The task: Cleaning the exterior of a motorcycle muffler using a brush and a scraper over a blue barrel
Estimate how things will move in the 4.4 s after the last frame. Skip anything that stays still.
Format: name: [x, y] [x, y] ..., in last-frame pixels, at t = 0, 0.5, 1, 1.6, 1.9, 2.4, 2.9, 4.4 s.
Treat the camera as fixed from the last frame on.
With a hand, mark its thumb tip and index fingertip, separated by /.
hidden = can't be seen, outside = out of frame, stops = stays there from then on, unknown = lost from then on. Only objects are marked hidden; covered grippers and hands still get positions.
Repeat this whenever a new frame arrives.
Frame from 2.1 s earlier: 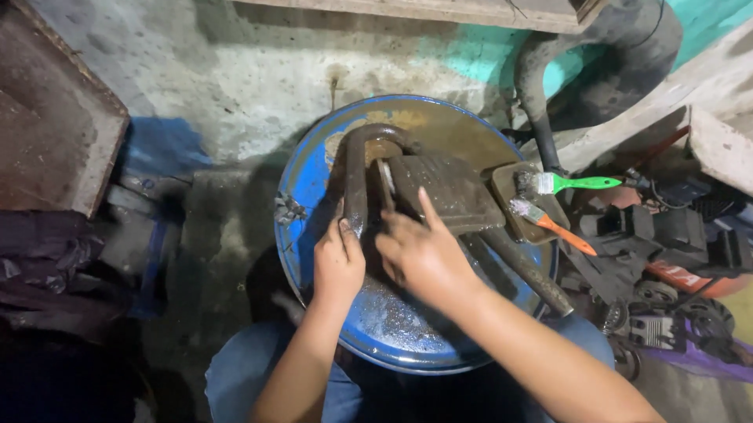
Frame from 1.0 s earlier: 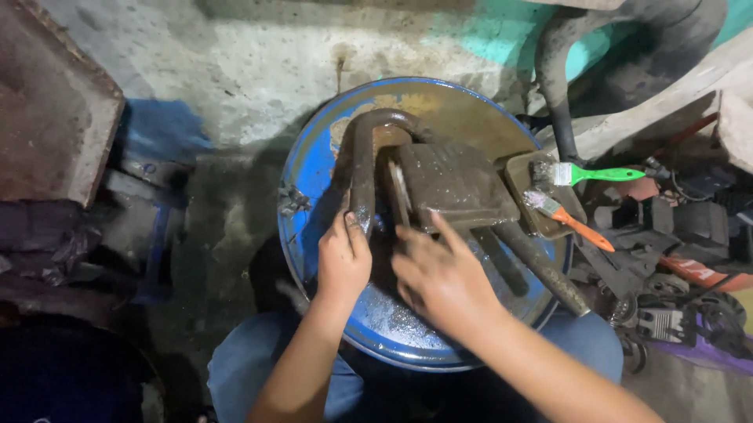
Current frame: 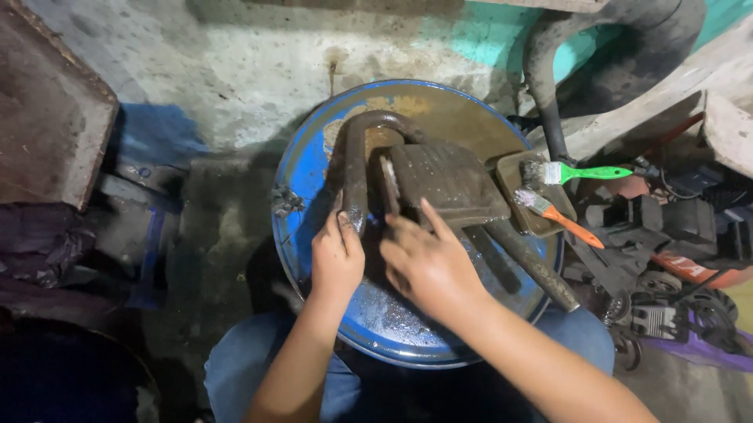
rusty motorcycle muffler: [440, 183] [440, 184] [440, 183] [438, 187] [440, 185] [419, 192] [420, 190] [427, 188]
wooden-handled wire brush: [393, 200] [394, 197] [393, 201] [394, 202] [389, 175] [428, 173] [425, 166] [460, 177]
right hand: [388, 265]/[389, 255] [389, 254]/[392, 246] [389, 266]/[390, 255] [387, 260]/[393, 257] [384, 217]/[390, 216] [439, 182]/[439, 184] [433, 184]/[431, 186] [477, 197]/[467, 195]

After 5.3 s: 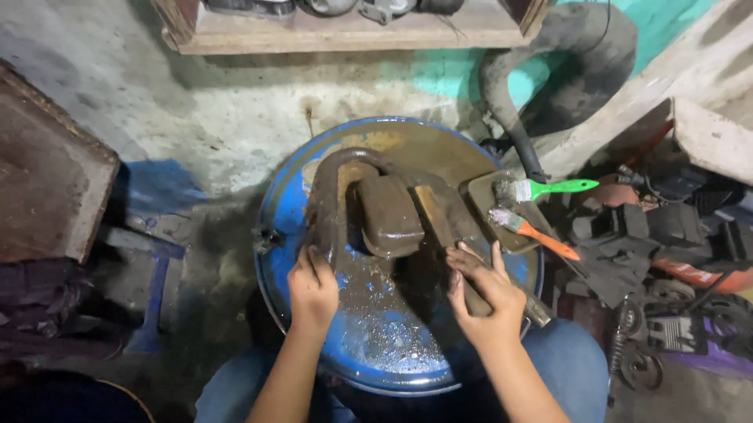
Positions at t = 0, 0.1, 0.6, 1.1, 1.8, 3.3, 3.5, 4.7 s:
wooden-handled wire brush: [445, 235] [440, 216] [451, 231] [457, 230] [456, 214] [515, 234] [496, 210] [470, 178]
right hand: [456, 271]/[448, 270] [452, 243]/[442, 241] [462, 261]/[454, 257] [467, 261]/[459, 259] [457, 236]/[452, 231] [540, 249]/[533, 241] [521, 211]/[512, 211] [489, 179]/[481, 172]

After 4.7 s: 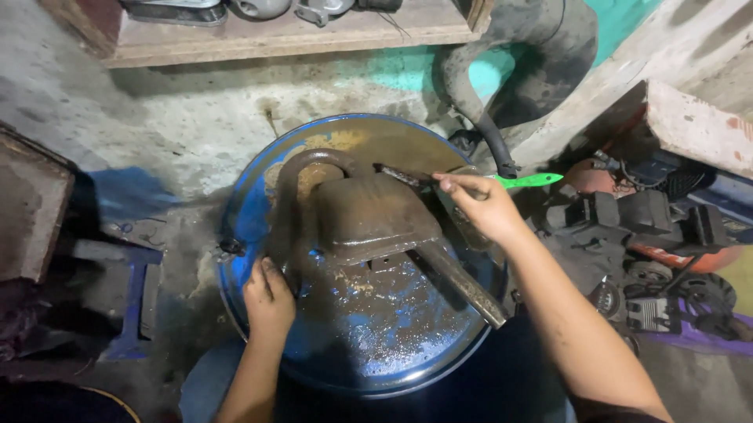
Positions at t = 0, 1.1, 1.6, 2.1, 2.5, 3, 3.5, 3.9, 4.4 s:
rusty motorcycle muffler: [371, 215] [353, 218] [357, 220] [354, 221] [351, 221] [346, 222] [346, 221] [357, 217] [363, 215]
wooden-handled wire brush: [424, 182] [399, 208] [395, 217] [392, 235] [374, 252] [353, 225] [348, 214] [338, 244] [318, 248]
left hand: [269, 264]/[269, 258] [270, 263]/[285, 268] [264, 261]/[276, 263] [265, 261]/[280, 265] [268, 261]/[281, 266] [265, 261]/[276, 259] [267, 261]/[281, 259] [267, 261]/[275, 252] [264, 260]/[274, 246]
right hand: [441, 183]/[435, 175] [398, 226]/[395, 215] [395, 236]/[393, 226] [397, 267]/[389, 253] [378, 292]/[367, 277] [358, 254]/[349, 239] [353, 238]/[346, 229] [338, 276]/[333, 265] [315, 296]/[339, 310]

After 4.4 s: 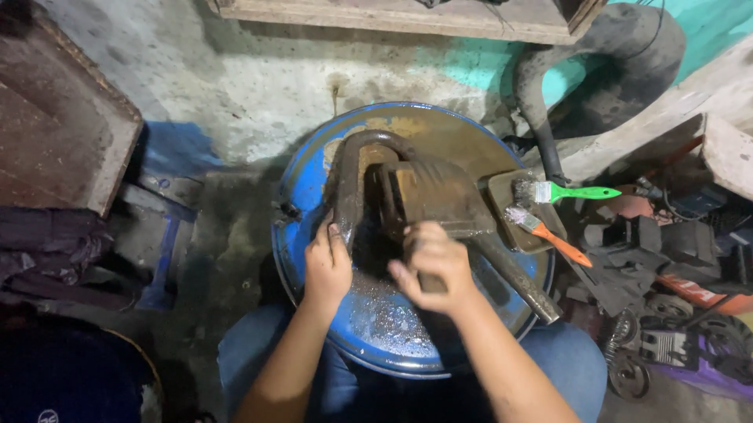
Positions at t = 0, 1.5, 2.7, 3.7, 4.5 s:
rusty motorcycle muffler: [428, 196] [426, 196] [425, 196] [404, 198] [421, 202]
wooden-handled wire brush: [397, 217] [428, 213] [357, 198] [427, 190] [464, 227]
left hand: [328, 225]/[335, 214] [329, 227]/[335, 215] [337, 228]/[347, 228] [328, 228]/[336, 219] [328, 232]/[339, 227]
right hand: [390, 263]/[408, 280] [458, 229]/[455, 258] [321, 229]/[334, 236] [404, 224]/[421, 242] [435, 275]/[450, 294]

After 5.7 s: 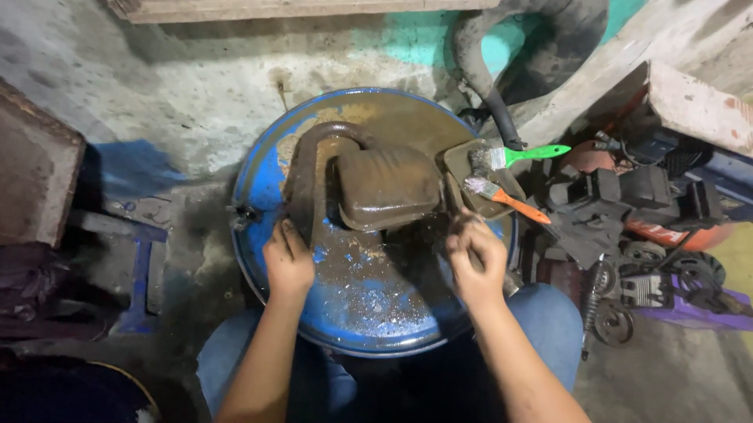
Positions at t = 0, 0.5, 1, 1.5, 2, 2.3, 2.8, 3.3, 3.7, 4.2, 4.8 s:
wooden-handled wire brush: [456, 207] [454, 205] [450, 206] [455, 185] [467, 192] [478, 200] [521, 209] [502, 211] [471, 195] [503, 202] [458, 209]
right hand: [450, 233]/[460, 260] [436, 236]/[441, 257] [443, 223]/[446, 243] [462, 192]/[463, 214] [489, 169]/[490, 191] [499, 186]/[500, 210] [644, 230]/[579, 244] [558, 245]/[541, 259] [494, 248]/[498, 251] [574, 220]/[561, 245] [387, 246]/[403, 254]

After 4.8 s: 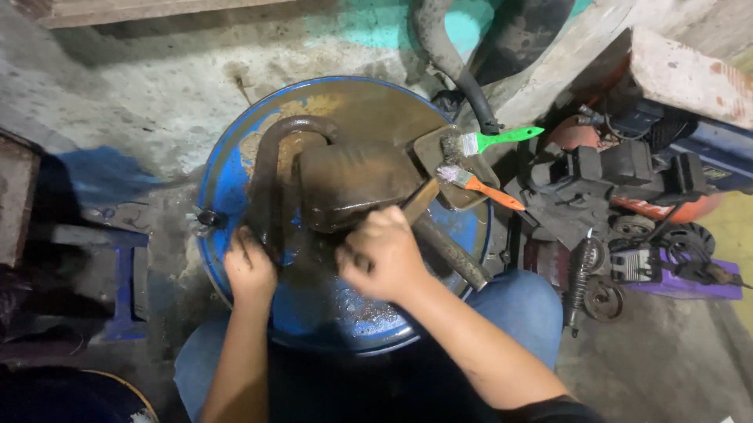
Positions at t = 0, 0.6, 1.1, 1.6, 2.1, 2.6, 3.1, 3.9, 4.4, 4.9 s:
wooden-handled wire brush: [412, 209] [411, 217] [419, 200] [410, 214] [409, 225] [417, 208] [457, 200] [445, 188] [423, 178] [405, 164]
right hand: [337, 253]/[357, 259] [354, 266]/[370, 281] [364, 234]/[375, 248] [350, 282]/[370, 286] [355, 304]/[375, 305] [376, 267]/[395, 277] [490, 200]/[494, 211] [460, 215]/[456, 188] [441, 210]/[427, 180] [425, 192]/[412, 163]

